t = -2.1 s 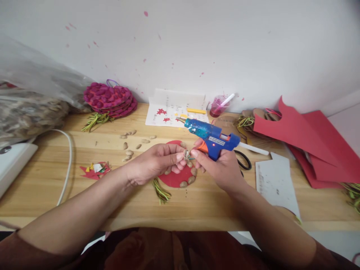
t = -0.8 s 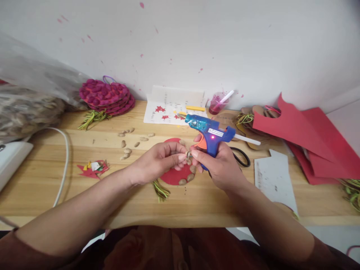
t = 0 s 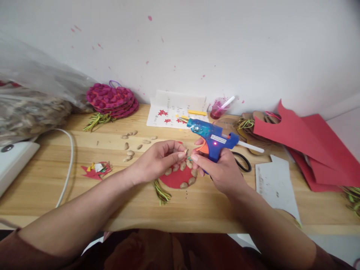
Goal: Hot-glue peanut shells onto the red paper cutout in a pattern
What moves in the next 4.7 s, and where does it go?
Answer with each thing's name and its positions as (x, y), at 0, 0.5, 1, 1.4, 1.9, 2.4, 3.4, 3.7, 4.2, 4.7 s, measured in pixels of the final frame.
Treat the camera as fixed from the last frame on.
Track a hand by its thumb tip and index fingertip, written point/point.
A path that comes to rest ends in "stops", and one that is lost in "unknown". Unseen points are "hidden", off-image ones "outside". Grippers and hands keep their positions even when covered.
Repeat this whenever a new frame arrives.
blue hot glue gun: (213, 138) (221, 142) (217, 145) (216, 146) (216, 145) (216, 145) (216, 145) (217, 146) (212, 150) (212, 150)
peanut shell half: (187, 153) (170, 133) (170, 133) (169, 133) (170, 134) (170, 134) (169, 134) (166, 129) stops
left hand: (188, 154)/(185, 157) (171, 134)/(170, 141) (170, 135)/(170, 138) (170, 135)/(169, 138) (170, 135)/(169, 138) (170, 135)/(169, 139) (169, 135)/(169, 139) (166, 132)/(166, 136) stops
right hand: (192, 153)/(195, 147) (207, 151)/(201, 155) (202, 155)/(198, 156) (202, 155)/(199, 159) (200, 155)/(198, 157) (202, 154)/(200, 159) (201, 154)/(203, 162) (202, 154)/(205, 164) (199, 157)/(200, 166) (198, 157)/(203, 170)

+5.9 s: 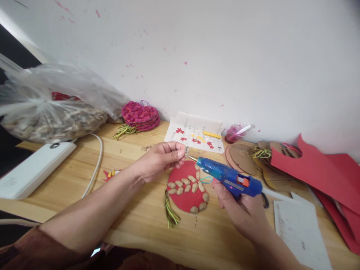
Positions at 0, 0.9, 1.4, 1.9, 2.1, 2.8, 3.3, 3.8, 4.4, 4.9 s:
blue hot glue gun: (229, 177) (225, 164) stops
peanut shell half: (186, 150) hidden hidden hidden hidden (193, 161) (193, 161) (192, 162) hidden hidden
left hand: (187, 154)/(184, 156) (184, 158)/(188, 160) (185, 160)/(188, 162) (186, 161)/(189, 163) (186, 160)/(188, 163) (186, 157)/(190, 160) (190, 158)/(194, 160) stops
right hand: (217, 183)/(221, 197) (216, 162)/(211, 166) (217, 161)/(211, 166) (216, 162)/(211, 167) (216, 162)/(210, 167) (215, 162)/(210, 169) stops

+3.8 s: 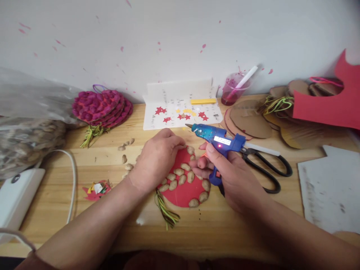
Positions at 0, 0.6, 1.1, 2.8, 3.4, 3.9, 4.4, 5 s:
blue hot glue gun: (219, 140) (219, 140) (219, 140) (216, 144) (215, 142) (216, 142) (235, 136) (227, 138)
peanut shell half: (182, 146) hidden hidden hidden hidden hidden (188, 162) (188, 162)
round red paper cutout with tassel: (183, 178) (183, 178) (183, 178) (183, 178) (183, 178) (183, 178) (183, 178) (181, 191)
left hand: (179, 144)/(184, 146) (180, 143)/(185, 146) (178, 144)/(184, 146) (182, 162)/(182, 165) (180, 162)/(182, 162) (177, 159)/(183, 155) (160, 173)/(161, 145) (165, 190)/(168, 152)
right hand: (205, 144)/(203, 153) (205, 145)/(203, 155) (205, 143)/(202, 153) (198, 153)/(205, 150) (195, 149)/(202, 148) (201, 147)/(204, 147) (220, 139)/(214, 141) (211, 146)/(211, 143)

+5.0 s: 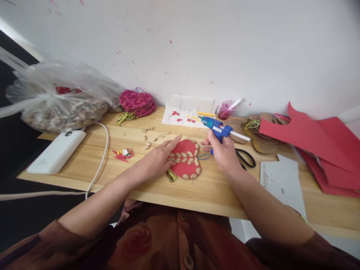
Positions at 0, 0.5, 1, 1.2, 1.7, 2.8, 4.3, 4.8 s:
peanut shell half: (148, 143) hidden hidden hidden hidden hidden (179, 125) (179, 125)
left hand: (172, 160)/(180, 136) (140, 140)/(143, 142) (144, 139)/(146, 140) (142, 136)/(143, 140) (145, 141)/(148, 144) (152, 139)/(154, 141) (179, 126)/(178, 131) (180, 126)/(180, 131)
right hand: (207, 131)/(207, 135) (206, 132)/(206, 135) (205, 131)/(205, 136) (206, 131)/(205, 135) (207, 131)/(206, 134) (206, 132)/(205, 136) (211, 135)/(205, 141) (203, 140)/(201, 149)

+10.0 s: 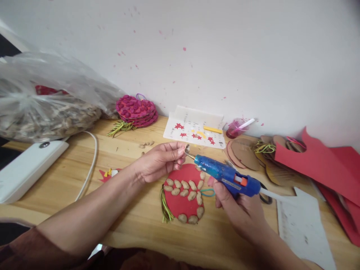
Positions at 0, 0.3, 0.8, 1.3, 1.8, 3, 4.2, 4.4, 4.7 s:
blue hot glue gun: (228, 175) (228, 176) (231, 175) (231, 175) (235, 159) (224, 162) stops
peanut shell half: (187, 149) (187, 149) (186, 148) (186, 147) (188, 149) hidden (192, 164) stops
left hand: (188, 151)/(186, 154) (188, 152)/(185, 154) (188, 151)/(184, 154) (187, 150)/(184, 154) (188, 153)/(185, 151) (186, 164)/(190, 166) (187, 163)/(192, 163) (190, 162)/(193, 164) (190, 161)/(192, 166)
right hand: (215, 181)/(217, 194) (216, 182)/(218, 195) (217, 181)/(219, 193) (217, 182)/(220, 194) (226, 162)/(218, 170) (212, 161)/(210, 170) stops

